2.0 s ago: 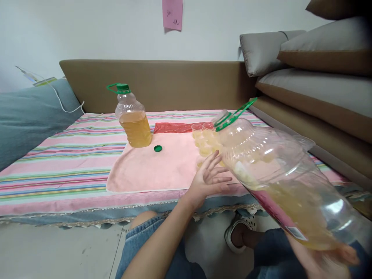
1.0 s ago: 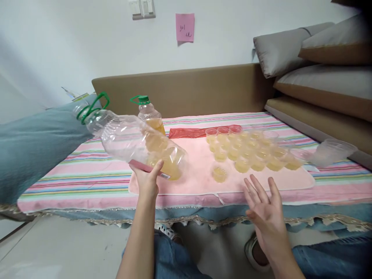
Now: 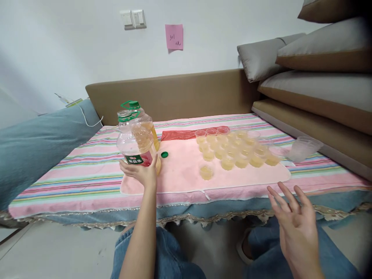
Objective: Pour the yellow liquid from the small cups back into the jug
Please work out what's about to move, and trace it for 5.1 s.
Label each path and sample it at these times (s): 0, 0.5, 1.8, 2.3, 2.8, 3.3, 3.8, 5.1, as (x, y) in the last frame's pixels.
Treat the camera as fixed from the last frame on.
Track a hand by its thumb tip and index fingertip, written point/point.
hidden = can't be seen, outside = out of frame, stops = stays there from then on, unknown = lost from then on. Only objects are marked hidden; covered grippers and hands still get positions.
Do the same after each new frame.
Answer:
small clear plastic cup: (206, 171) (206, 171) (213, 164) stops
stack of empty clear cups: (303, 149) (303, 149) (303, 149) (303, 149) (308, 144) (313, 138) (236, 187) (323, 151)
left hand: (158, 154)/(120, 158) (201, 176)/(196, 168) unknown
right hand: (272, 202)/(294, 185) (222, 180)/(221, 175) (217, 179)/(219, 170) (257, 180)/(255, 175) unknown

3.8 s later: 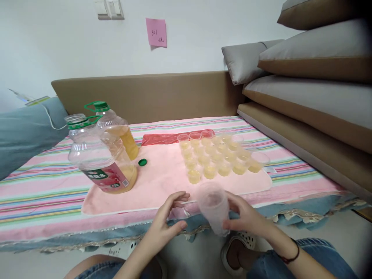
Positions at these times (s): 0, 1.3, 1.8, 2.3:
stack of empty clear cups: (214, 207) (302, 160) (290, 161) (287, 163)
left hand: (186, 221)/(186, 195) (174, 189)/(160, 171) (176, 186)/(162, 171) (174, 189)/(160, 171)
right hand: (221, 228)/(207, 197) (289, 163)/(305, 160) (277, 165)/(295, 160) (281, 166)/(341, 155)

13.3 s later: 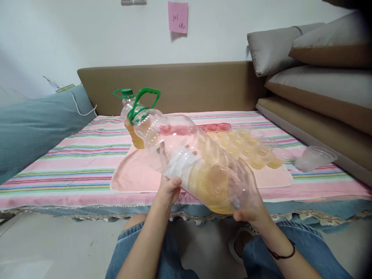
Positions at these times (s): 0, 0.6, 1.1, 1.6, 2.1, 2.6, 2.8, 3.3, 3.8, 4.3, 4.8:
open plastic jug with pink label: (195, 163) (80, 151) (124, 143) (129, 143) stops
stack of empty clear cups: (314, 158) (314, 158) (314, 158) (314, 158) (314, 158) (314, 158) (314, 158) (314, 158) (314, 158) (314, 158) (283, 169)
small clear plastic cup: hidden (190, 170) (190, 170) (190, 170) (190, 170) (187, 139) (186, 134) stops
right hand: (237, 218)/(239, 159) (218, 209)/(226, 159) (211, 205)/(209, 177) (218, 198)/(214, 197) (233, 199)/(227, 196) (230, 193)/(225, 191) (227, 193)/(221, 189) (226, 193)/(221, 190) (238, 177)/(233, 178) (325, 155)/(350, 158) unknown

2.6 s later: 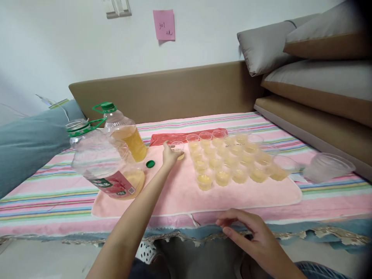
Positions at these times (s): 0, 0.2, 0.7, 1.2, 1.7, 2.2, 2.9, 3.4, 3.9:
stack of empty clear cups: (327, 168) (327, 168) (327, 168) (327, 168) (327, 168) (289, 187) (209, 226) (214, 222) (213, 223)
left hand: (183, 153)/(169, 141) (184, 147)/(171, 136) (181, 147)/(169, 135) (177, 150)/(169, 142) (166, 174)/(177, 172) (168, 187)/(170, 181) (194, 230)/(191, 189) (188, 212)/(179, 179) (188, 219)/(179, 180)
right hand: (223, 226)/(217, 222) (220, 224)/(214, 218) (220, 223)/(214, 217) (232, 203)/(228, 201) (341, 167)/outside unknown

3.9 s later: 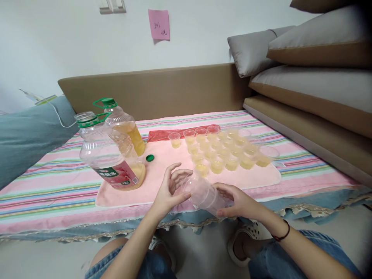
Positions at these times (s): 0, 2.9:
stack of empty clear cups: (210, 198) (284, 165)
small clear plastic cup: (191, 185) (169, 182)
left hand: (190, 194)/(180, 166) (129, 165)/(83, 165)
right hand: (215, 215)/(207, 195) (202, 180)/(225, 151)

